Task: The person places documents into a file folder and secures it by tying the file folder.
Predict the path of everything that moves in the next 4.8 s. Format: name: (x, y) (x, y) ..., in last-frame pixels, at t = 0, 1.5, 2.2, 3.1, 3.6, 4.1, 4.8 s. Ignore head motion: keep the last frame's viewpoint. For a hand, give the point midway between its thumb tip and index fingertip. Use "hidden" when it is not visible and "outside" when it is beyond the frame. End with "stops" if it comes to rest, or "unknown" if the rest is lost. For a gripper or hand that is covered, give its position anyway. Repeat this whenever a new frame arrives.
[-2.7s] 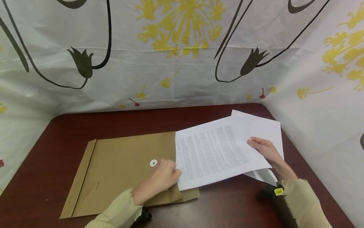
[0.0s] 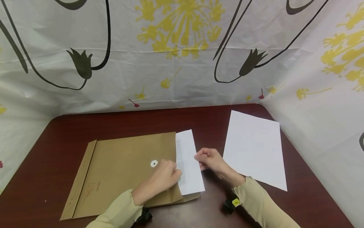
printed white paper stack: (185, 163) (177, 158) hidden hidden hidden hidden hidden
left hand: (177, 174) (177, 175) (180, 174) (202, 167) (227, 162) (228, 157) (233, 159)
right hand: (199, 158) (182, 170) (188, 168) (262, 166) (281, 174) (289, 174) (284, 176)

